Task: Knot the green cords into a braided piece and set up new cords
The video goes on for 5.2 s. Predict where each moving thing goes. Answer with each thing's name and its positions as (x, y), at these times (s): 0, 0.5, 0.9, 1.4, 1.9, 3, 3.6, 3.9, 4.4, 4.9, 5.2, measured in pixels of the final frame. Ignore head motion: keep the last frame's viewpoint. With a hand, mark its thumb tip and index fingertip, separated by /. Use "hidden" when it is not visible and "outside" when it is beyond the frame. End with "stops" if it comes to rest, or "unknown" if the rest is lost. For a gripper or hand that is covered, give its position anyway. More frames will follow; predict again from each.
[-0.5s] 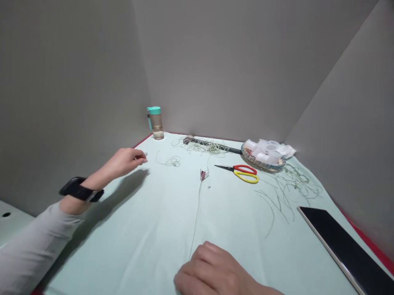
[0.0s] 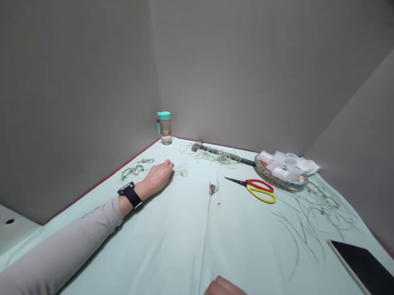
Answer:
thin green cord strand: (181, 171) (181, 172) (206, 200) (234, 114) (255, 117) (189, 129) (123, 69) (168, 109) (240, 172) (234, 128) (260, 133)
left hand: (175, 175)/(174, 168) (186, 166)/(182, 165) (211, 152)/(212, 159) unknown

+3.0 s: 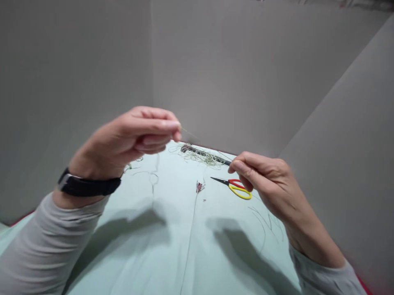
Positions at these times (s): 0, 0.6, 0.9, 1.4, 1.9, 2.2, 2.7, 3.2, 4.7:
thin green cord strand: (190, 134) (138, 79) (176, 117) (229, 171) (226, 138) (243, 144) (244, 139) (257, 129) (270, 133)
left hand: (183, 129)/(177, 140) (114, 62)/(117, 80) unknown
right hand: (234, 161)/(236, 179) (243, 161)/(247, 174) (245, 186)/(244, 185) (219, 175)/(227, 183) (218, 115)/(225, 129) (236, 129)/(249, 127) (272, 134)/(279, 137) (311, 111)/(322, 110) (346, 99)/(368, 111)

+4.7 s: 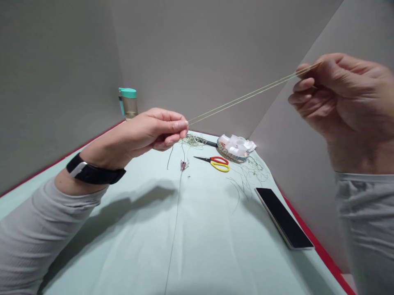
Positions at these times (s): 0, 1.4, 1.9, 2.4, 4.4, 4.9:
thin green cord strand: (243, 98) (207, 185) (215, 196) (221, 205) hidden hidden
left hand: (193, 125)/(175, 138) (222, 169)/(224, 173) unknown
right hand: (302, 68)/(316, 77) (220, 162)/(219, 169) (192, 191)/(191, 170) (139, 226)/(132, 185) (222, 183)/(211, 160) (224, 173)/(222, 188)

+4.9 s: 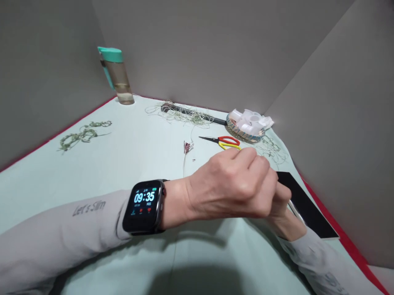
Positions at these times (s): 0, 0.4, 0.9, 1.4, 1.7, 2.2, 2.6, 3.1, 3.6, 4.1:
thin green cord strand: hidden hidden (217, 170) (211, 172) (208, 173) (205, 175) (211, 175) (207, 180) (199, 182) (194, 169)
left hand: (265, 169)/(252, 178) (260, 168)/(252, 175) (215, 161)/(215, 168) (208, 165)/(208, 165) (207, 167)/(203, 168) (204, 167)/(197, 177) (216, 170)/(203, 178) (216, 174)/(201, 181) (203, 179)/(192, 189) (196, 167)/(187, 176)

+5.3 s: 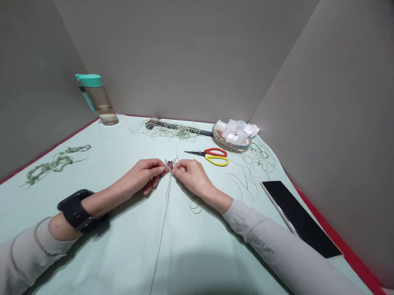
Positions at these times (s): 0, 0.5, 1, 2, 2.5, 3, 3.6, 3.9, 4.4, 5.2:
left hand: (170, 164)/(166, 174) (170, 165)/(165, 174) (171, 168)/(168, 171) (175, 172)/(172, 173) (173, 167)/(169, 167) unknown
right hand: (165, 169)/(170, 170) (164, 170)/(168, 172) (164, 171)/(169, 173) (165, 173)/(170, 177) (168, 170)/(173, 171) (175, 165)/(172, 167) (171, 173)/(166, 176) (169, 174)/(165, 174) (165, 171)/(167, 172) (173, 173)/(168, 170)

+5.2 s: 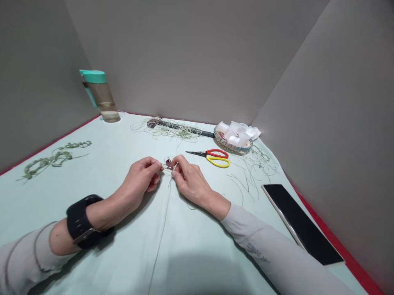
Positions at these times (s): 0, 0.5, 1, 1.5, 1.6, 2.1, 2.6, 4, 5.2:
thin green cord strand: (168, 170) (171, 172) (175, 171) stops
left hand: (166, 158)/(162, 168) (175, 165)/(168, 171) (177, 166)/(170, 174) (177, 168)/(171, 175) (179, 171)/(174, 177) (178, 169)/(174, 180) (175, 173)/(172, 176) (177, 172)/(171, 167) (174, 172)/(170, 169)
right hand: (174, 172)/(169, 169) (175, 174)/(169, 167) (178, 170)/(174, 161) (178, 173)/(171, 164) (178, 172)/(172, 164) (177, 171)/(172, 167) (176, 170)/(174, 166) (178, 176)/(175, 167) (176, 175)/(174, 173)

